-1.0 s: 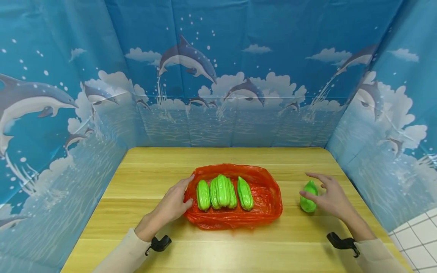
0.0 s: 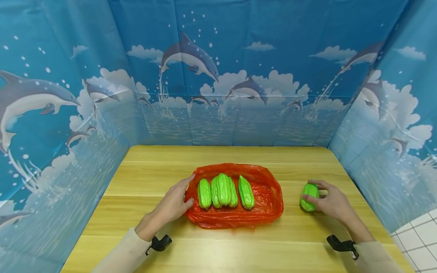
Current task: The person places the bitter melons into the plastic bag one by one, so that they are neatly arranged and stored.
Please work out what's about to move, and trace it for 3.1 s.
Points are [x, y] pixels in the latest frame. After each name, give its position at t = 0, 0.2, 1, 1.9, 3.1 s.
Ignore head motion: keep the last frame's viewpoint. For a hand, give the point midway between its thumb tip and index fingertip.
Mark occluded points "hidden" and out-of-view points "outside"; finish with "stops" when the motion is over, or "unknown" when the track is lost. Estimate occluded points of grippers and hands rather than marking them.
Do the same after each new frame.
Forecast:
green bitter melon: [309, 197] [308, 195] [304, 192] [297, 188] [253, 182]
right hand: [312, 188] [310, 187] [306, 185] [297, 182] [255, 178]

